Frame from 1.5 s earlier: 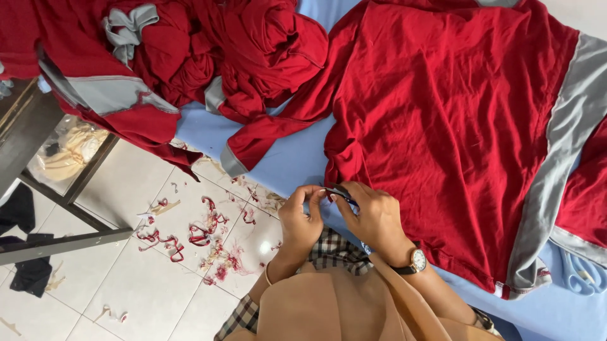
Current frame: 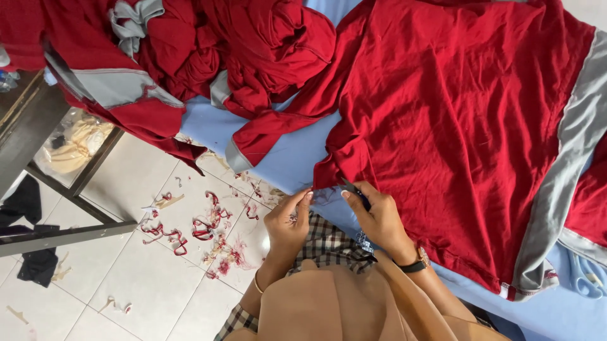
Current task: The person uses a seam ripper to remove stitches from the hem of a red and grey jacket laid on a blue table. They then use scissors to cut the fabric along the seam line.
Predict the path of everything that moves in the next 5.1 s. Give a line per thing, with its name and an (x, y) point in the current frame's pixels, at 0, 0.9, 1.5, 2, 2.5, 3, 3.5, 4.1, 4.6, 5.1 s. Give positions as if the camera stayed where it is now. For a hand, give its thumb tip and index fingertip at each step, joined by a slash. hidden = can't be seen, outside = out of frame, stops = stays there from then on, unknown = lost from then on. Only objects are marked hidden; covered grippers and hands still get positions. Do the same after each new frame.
dark thread snips with cord: (358, 194) (326, 199) (329, 201) (336, 199) (350, 172) (369, 169) (328, 187) (353, 164) (357, 161) (359, 161)
left hand: (309, 194)/(311, 190) (300, 196)/(301, 194) (301, 197)/(301, 195) (299, 198)/(301, 197) (342, 182)/(323, 167) (273, 202)/(279, 199) (267, 202)/(241, 176) (245, 185)/(252, 179) (332, 218)/(330, 185) (243, 212)/(220, 203)
right hand: (346, 197)/(346, 196) (315, 197)/(319, 217) (317, 198)/(317, 215) (323, 196)/(321, 210) (340, 179)/(340, 161) (351, 170)/(351, 158) (324, 184)/(320, 177) (338, 165)/(333, 175) (343, 162)/(338, 170) (344, 162)/(339, 171)

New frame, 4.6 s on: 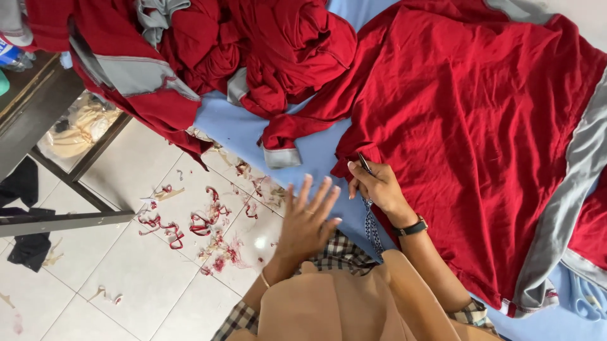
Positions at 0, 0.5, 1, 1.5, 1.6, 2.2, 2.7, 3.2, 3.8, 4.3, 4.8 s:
dark thread snips with cord: (366, 167) (368, 166) (382, 162) (372, 175) (372, 175) (372, 178) (396, 171) (373, 164) (395, 172) (393, 171) (376, 164)
left hand: (339, 221)/(339, 188) (247, 208)/(225, 198) (357, 170)/(352, 164) (355, 171)/(354, 165) (354, 171)/(353, 166) (358, 172)/(356, 169) (330, 200)/(338, 206) (349, 190)/(347, 184) (374, 165)/(364, 153) (357, 161)/(354, 165) (353, 163)/(352, 169)
right hand: (352, 166)/(346, 174) (353, 166)/(348, 174) (365, 161)/(356, 167) (362, 179)/(368, 172) (363, 178)/(370, 176) (364, 178)/(367, 183) (388, 169)/(386, 179) (356, 163)/(363, 156) (381, 168)/(380, 170) (380, 168)/(386, 168) (362, 164)/(367, 154)

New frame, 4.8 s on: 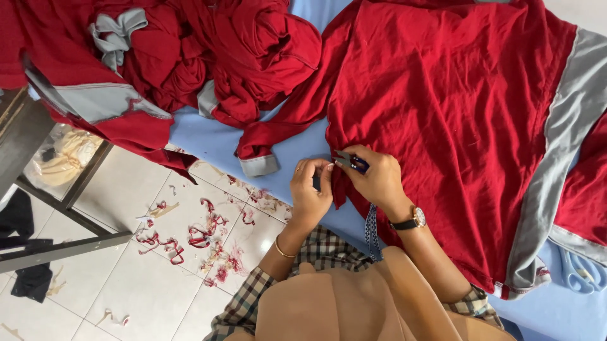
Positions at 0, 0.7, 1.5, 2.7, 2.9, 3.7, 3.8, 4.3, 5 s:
red and grey long-sleeved jacket: (451, 134) (450, 135) (454, 134) (454, 134) (453, 125) (453, 130) (465, 123) (445, 120) (461, 134)
dark thread snips with cord: (353, 162) (342, 166) (388, 160) hidden hidden (521, 157) (494, 148) outside (563, 277)
left hand: (330, 164)/(329, 169) (322, 163)/(323, 168) (309, 191)/(315, 209) (284, 184)/(296, 166) (387, 187)/(384, 154) (355, 169)/(357, 174) (326, 158)/(333, 162) (279, 134)/(279, 129) (438, 253)/(451, 236)
right hand: (340, 164)/(343, 153) (338, 170)/(346, 162) (378, 162)/(378, 161) unknown

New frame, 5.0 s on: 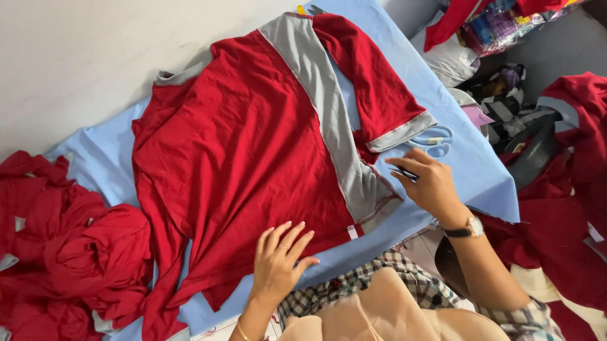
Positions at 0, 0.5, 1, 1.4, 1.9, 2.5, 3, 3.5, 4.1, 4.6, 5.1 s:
red and grey long-sleeved jacket: (266, 156) (256, 126) (242, 155) (231, 155) (223, 161) (244, 155) (248, 150) stops
dark thread snips with cord: (405, 173) (387, 151) (291, 249) (286, 210) (370, 171) (293, 187) (304, 186) (303, 185) (301, 185) (296, 178) (281, 188)
left hand: (316, 255)/(309, 236) (200, 202)/(199, 199) (79, 272)/(89, 252) (82, 261)/(93, 248) (65, 268)/(66, 254) (238, 225)/(211, 199) (271, 184)/(262, 173) (245, 186)/(243, 189) (269, 190)/(258, 173) (266, 190)/(263, 183) (269, 193)/(267, 190)
right hand: (395, 173)/(389, 164) (365, 148)/(364, 147) (279, 261)/(264, 237) (290, 215)/(282, 210) (334, 186)/(346, 177) (291, 191)/(276, 174) (296, 188)/(289, 182) (290, 185)/(286, 184) (287, 186)/(287, 185) (281, 183)/(281, 180) (272, 192)/(274, 184)

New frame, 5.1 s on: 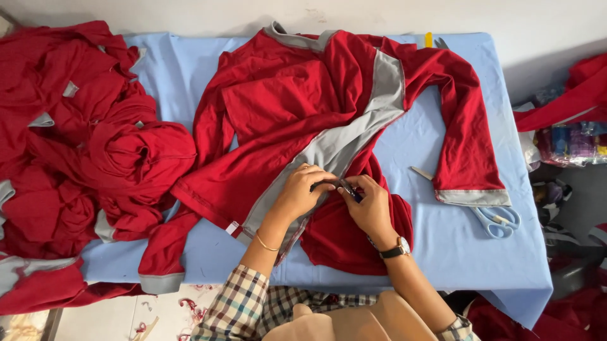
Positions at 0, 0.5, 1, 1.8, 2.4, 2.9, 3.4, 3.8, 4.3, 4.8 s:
dark thread snips with cord: (350, 190) (351, 190) (348, 200) (364, 186) (351, 180) (354, 170) (371, 168) (328, 205) stops
left hand: (335, 189)/(333, 185) (327, 182)/(324, 186) (327, 190)/(324, 194) (286, 179)/(293, 184) (325, 190)/(320, 180) (297, 178)/(300, 178) outside (238, 266)/(234, 257) (260, 208)/(261, 214) (285, 206)/(280, 209)
right hand: (339, 190)/(345, 183) (341, 188)/(345, 185) (340, 200)/(351, 205) (349, 188)/(361, 189) (339, 182)/(342, 172) (347, 173)/(352, 169) (356, 164)/(364, 172) (314, 201)/(309, 209) stops

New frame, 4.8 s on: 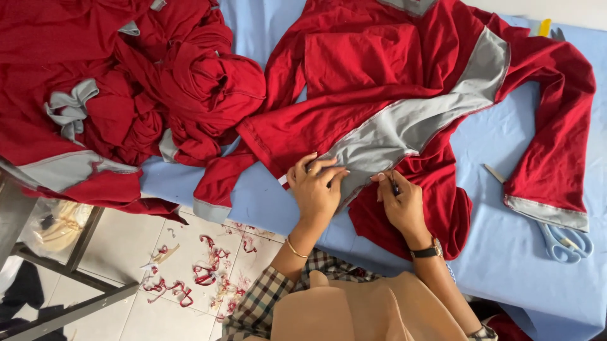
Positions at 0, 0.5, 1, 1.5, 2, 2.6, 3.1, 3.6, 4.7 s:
dark thread snips with cord: (394, 184) (393, 184) (394, 186) (358, 211) (338, 220) (338, 220) (338, 219) (336, 224) (322, 211)
left hand: (345, 170)/(341, 172) (340, 172)/(331, 166) (246, 224)/(250, 222) (321, 211)/(324, 204) (316, 214)/(315, 217) (316, 213)/(318, 217) (317, 214)/(319, 220) (310, 205)/(312, 210) (311, 216)/(314, 219)
right hand: (381, 176)/(372, 180) (381, 176)/(372, 181) (377, 179)/(374, 182) (348, 221)/(353, 205) (337, 228)/(339, 216) (334, 224)/(333, 224) (330, 223)/(334, 225) (331, 229)/(335, 225) (321, 216)/(330, 215)

